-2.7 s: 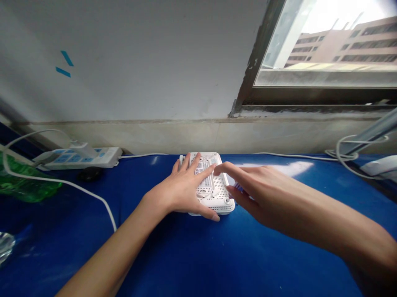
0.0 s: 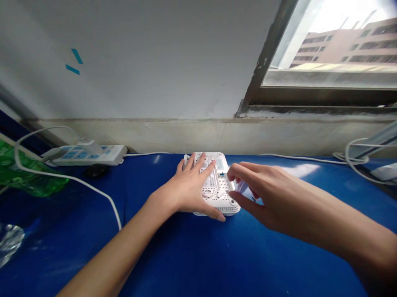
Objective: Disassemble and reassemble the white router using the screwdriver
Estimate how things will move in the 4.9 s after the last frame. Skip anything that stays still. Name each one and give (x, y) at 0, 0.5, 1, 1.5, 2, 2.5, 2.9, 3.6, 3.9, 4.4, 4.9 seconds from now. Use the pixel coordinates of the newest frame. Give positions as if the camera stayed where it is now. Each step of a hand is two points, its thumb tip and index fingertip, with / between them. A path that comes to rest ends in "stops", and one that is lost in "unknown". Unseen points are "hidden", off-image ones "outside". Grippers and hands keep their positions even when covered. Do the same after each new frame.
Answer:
right hand: (233, 193)/(234, 188) (228, 187)/(222, 185) (234, 186)/(227, 186) (236, 198)/(221, 186) (235, 192)/(226, 195) (237, 192)/(216, 183) (239, 193)/(214, 179) (235, 186)/(218, 178) (233, 191)/(218, 180) (236, 190)/(220, 182) (239, 191)/(220, 178)

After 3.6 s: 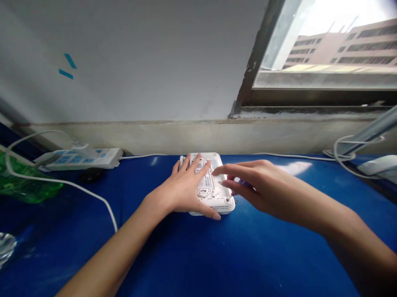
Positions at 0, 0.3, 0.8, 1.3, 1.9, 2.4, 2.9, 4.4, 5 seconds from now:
white router: (208, 184) (208, 184) (208, 184) (208, 184) (208, 184) (208, 184) (208, 184) (192, 195) (182, 196)
screwdriver with clear purple handle: (239, 185) (237, 184) (239, 183) (240, 186) (236, 185) (237, 183) (247, 171) (252, 156) (225, 207)
right hand: (229, 185)/(212, 178) (226, 190)/(212, 180) (229, 188)/(214, 181) (232, 190)/(214, 177) (229, 191)/(214, 179) (238, 192)/(213, 159) (243, 178)/(228, 140) (243, 161)/(254, 153) (224, 216)/(215, 208)

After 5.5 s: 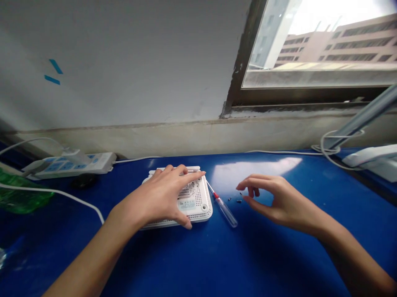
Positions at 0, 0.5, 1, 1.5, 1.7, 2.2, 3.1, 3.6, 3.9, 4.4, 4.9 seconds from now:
screwdriver with clear purple handle: (221, 204) (221, 204) (221, 204) (221, 204) (221, 204) (221, 202) (223, 201) (226, 190) (225, 189) (226, 190) (227, 191)
left hand: (190, 227)/(204, 173) (190, 226)/(205, 172) (191, 226)/(206, 171) (191, 227)/(205, 172) (191, 226)/(205, 172) (199, 222)/(206, 166) (224, 182)/(222, 188) (213, 182)/(209, 185) (209, 186)/(215, 187) (223, 188)/(219, 171) (226, 192)/(215, 177)
right hand: (245, 197)/(236, 193) (242, 199)/(231, 201) (235, 199)/(225, 203) (248, 198)/(236, 201) (251, 193)/(241, 189) (222, 206)/(216, 198) (219, 203)/(217, 200) (224, 191)/(233, 190) (224, 191)/(225, 189) (227, 195)/(225, 190) (226, 198)/(224, 192)

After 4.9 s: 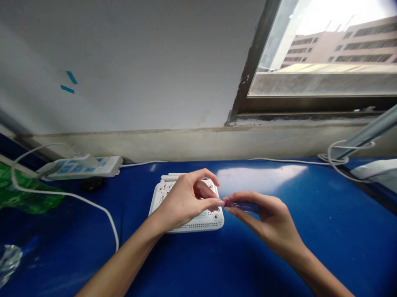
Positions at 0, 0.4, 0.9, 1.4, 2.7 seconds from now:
white router: (187, 204) (187, 204) (189, 204) (188, 204) (193, 216)
screwdriver with clear purple handle: (231, 203) (232, 203) (250, 208) (250, 211) (252, 206)
left hand: (231, 205)/(220, 188) (228, 201)/(219, 178) (207, 225)/(212, 183) (204, 239)/(222, 184) (203, 255)/(237, 190)
right hand: (230, 210)/(229, 203) (231, 208)/(229, 203) (247, 209)/(241, 211) (240, 210)/(236, 212) (245, 208)/(245, 213)

